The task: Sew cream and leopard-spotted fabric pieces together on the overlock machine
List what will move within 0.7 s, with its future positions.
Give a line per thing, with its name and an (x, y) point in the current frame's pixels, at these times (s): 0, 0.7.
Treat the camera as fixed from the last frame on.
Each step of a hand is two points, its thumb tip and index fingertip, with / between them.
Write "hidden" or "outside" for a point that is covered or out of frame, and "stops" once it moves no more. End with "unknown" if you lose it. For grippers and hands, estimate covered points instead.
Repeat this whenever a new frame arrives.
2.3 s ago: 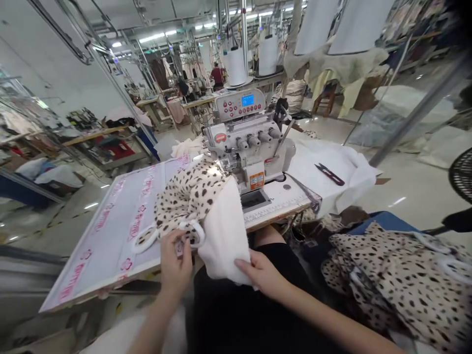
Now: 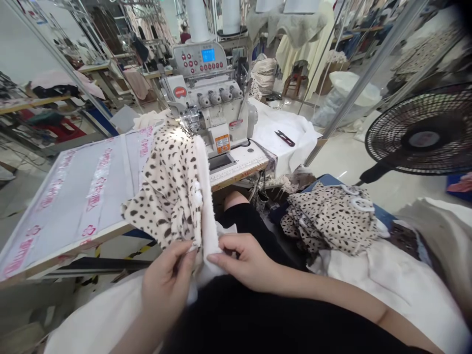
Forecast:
cream fabric piece: (209, 216) (209, 189)
left hand: (191, 254)/(192, 247) (200, 255)/(204, 249)
right hand: (211, 260)/(231, 268) (212, 245)/(217, 257)

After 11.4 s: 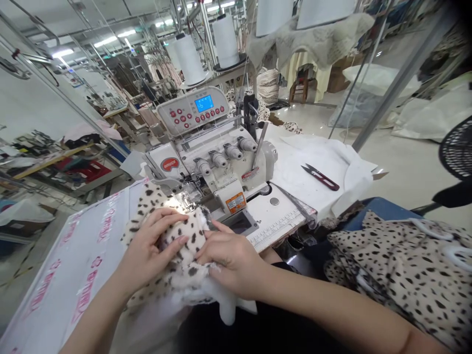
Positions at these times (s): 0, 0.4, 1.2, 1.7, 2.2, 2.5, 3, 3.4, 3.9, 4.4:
leopard-spotted fabric piece: (181, 251) (166, 235) (170, 252) (165, 252) (156, 245) (146, 229) (146, 212) (157, 213) (151, 229) (147, 229)
cream fabric piece: (218, 295) (217, 290) (216, 290) (216, 287) (207, 281) (209, 281) (199, 273) (205, 275) (216, 281) (214, 272)
left hand: (182, 237)/(187, 220) (188, 238)/(197, 224) (188, 229)/(185, 220) (173, 218)/(174, 221) (168, 203)/(173, 198) (178, 254)/(166, 238) (170, 242)/(166, 223) (187, 239)/(189, 230) (189, 246)/(198, 231) (197, 251)/(184, 230)
right hand: (213, 263)/(203, 272) (208, 264)/(203, 270) (218, 249)/(205, 256) (217, 244)/(203, 251) (208, 227)/(194, 227) (209, 246)/(206, 229) (187, 277)/(194, 273) (202, 259)/(210, 268) (211, 264)/(229, 272) (209, 260)/(211, 258)

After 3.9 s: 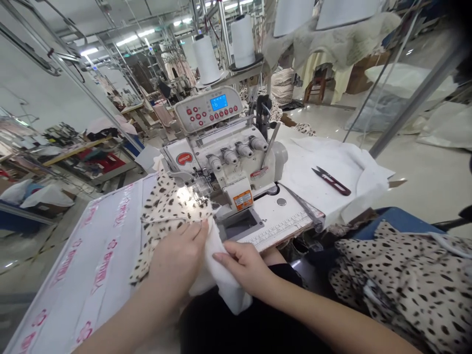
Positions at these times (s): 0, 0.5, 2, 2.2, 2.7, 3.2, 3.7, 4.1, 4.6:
leopard-spotted fabric piece: (164, 216) (160, 216) (170, 216) (167, 212) (167, 213) (168, 203) (168, 208) (164, 205) (166, 209)
cream fabric piece: (220, 270) (219, 262) (210, 278) (213, 272) (221, 281) (212, 262) (202, 280) (205, 276) (215, 276)
left hand: (197, 236)/(205, 223) (204, 241)/(193, 220) (189, 254)/(197, 240) (192, 248)/(204, 229) (200, 238)/(211, 223) (181, 234)/(189, 218) (193, 236)/(191, 215) (193, 226)/(198, 219) (193, 235)/(205, 221)
right hand: (216, 255)/(233, 264) (215, 250)/(217, 249) (201, 278)/(201, 281) (209, 281)/(210, 289) (213, 268)/(217, 279) (211, 254)/(214, 260) (197, 262)/(191, 260) (206, 261)/(205, 267) (213, 264)/(219, 275)

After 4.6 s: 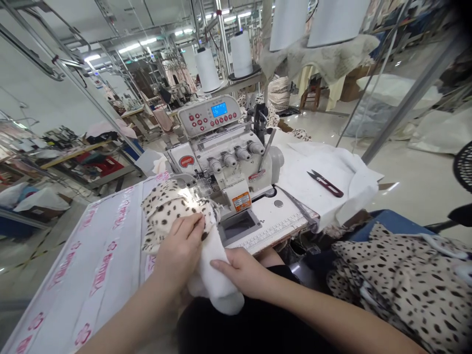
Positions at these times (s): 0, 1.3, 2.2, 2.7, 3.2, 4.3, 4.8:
leopard-spotted fabric piece: (170, 208) (167, 209) (159, 213) (170, 223) (178, 240) (187, 247) (180, 245)
cream fabric piece: (215, 273) (217, 265) (212, 266) (210, 258) (239, 298) (210, 309) outside
left hand: (194, 233)/(206, 221) (206, 226)/(209, 224) (204, 215)/(208, 210) (159, 274)/(163, 258) (225, 274)/(232, 267) (184, 195)/(189, 198) outside/(216, 319)
right hand: (214, 262)/(219, 273) (217, 248)/(223, 260) (210, 237)/(225, 246) (228, 253)/(223, 233) (220, 255)/(228, 265) (203, 235)/(213, 242) (227, 338)/(227, 350)

